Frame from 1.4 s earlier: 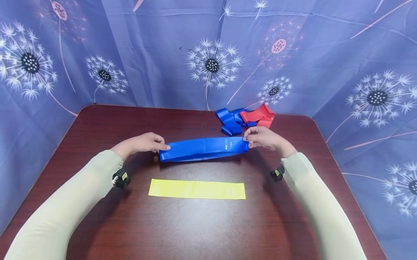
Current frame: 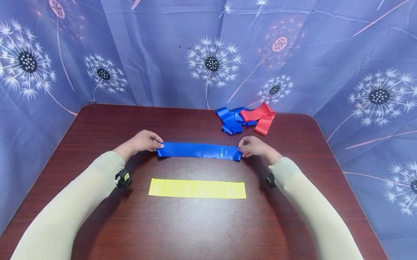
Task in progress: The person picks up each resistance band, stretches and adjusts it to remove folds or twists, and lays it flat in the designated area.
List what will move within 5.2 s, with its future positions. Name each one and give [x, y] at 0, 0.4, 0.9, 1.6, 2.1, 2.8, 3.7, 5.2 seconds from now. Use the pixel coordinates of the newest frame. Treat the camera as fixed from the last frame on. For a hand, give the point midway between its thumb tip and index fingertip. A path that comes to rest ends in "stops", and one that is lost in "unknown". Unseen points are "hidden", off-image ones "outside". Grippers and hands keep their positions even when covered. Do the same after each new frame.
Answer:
blue resistance band: [199, 151] [199, 152] [199, 152] [199, 153] [198, 154] [198, 160] [198, 169] [198, 172]
left hand: [165, 145] [166, 147] [164, 147] [162, 148] [161, 148] [160, 153] [157, 162] [158, 167]
right hand: [241, 149] [240, 147] [240, 148] [240, 150] [241, 151] [241, 158] [242, 168] [242, 171]

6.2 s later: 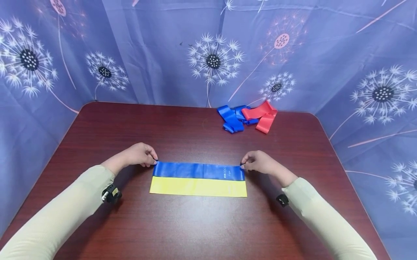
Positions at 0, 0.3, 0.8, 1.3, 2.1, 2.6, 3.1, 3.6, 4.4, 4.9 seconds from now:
blue resistance band: [230, 119] [230, 119] [230, 119] [230, 119] [230, 119] [229, 119] [225, 128] [227, 129] [215, 137] [210, 137]
left hand: [159, 163] [160, 159] [165, 152] [168, 146] [177, 140] [186, 138] [195, 140] [207, 146] [188, 139] [181, 139]
right hand: [244, 166] [244, 163] [246, 145] [245, 133] [244, 128] [237, 127] [224, 141] [213, 143] [238, 136] [226, 141]

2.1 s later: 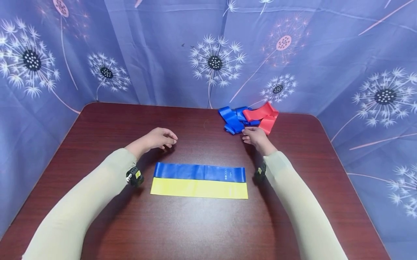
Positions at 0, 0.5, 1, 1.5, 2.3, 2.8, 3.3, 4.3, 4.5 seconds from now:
blue resistance band: [231, 121] [230, 120] [226, 129] [229, 130] [216, 138] [211, 139] [209, 135] [207, 142] [207, 144]
left hand: [178, 141] [187, 139] [196, 141] [208, 147] [189, 140] [182, 140] [189, 132] [187, 143] [189, 145]
right hand: [246, 129] [238, 128] [225, 143] [214, 144] [240, 137] [227, 142] [214, 148] [229, 144] [234, 146]

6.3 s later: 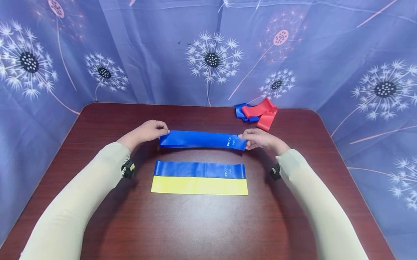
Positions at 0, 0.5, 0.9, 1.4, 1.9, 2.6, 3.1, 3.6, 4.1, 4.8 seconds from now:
blue resistance band: [203, 140] [203, 143] [201, 145] [202, 146] [204, 148] [204, 150] [202, 148] stops
left hand: [169, 133] [166, 138] [167, 140] [170, 140] [170, 141] [166, 151] [165, 148] [164, 146] stops

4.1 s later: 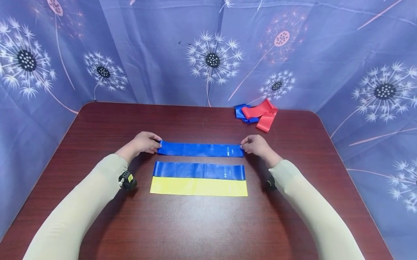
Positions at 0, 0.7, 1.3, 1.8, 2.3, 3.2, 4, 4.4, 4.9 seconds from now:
left hand: [164, 144] [162, 145] [161, 149] [161, 152] [161, 152] [161, 152] [163, 142] [170, 136] [178, 131]
right hand: [244, 146] [243, 147] [244, 151] [244, 154] [244, 154] [244, 155] [248, 144] [251, 136] [257, 126]

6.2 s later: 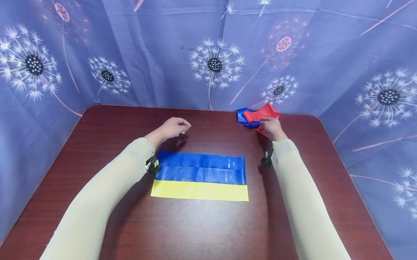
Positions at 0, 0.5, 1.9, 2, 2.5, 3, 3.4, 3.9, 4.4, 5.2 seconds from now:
red resistance band: [263, 114] [262, 113] [253, 125] [253, 125] [246, 131] [238, 134] [231, 139] [227, 139] [226, 140] [221, 137]
left hand: [191, 128] [192, 126] [218, 132] [220, 134] [224, 139] [212, 133] [206, 135] [201, 135] [200, 139] [198, 141]
right hand: [263, 120] [261, 116] [250, 128] [248, 129] [237, 135] [233, 142] [241, 133] [231, 136] [227, 138] [232, 126]

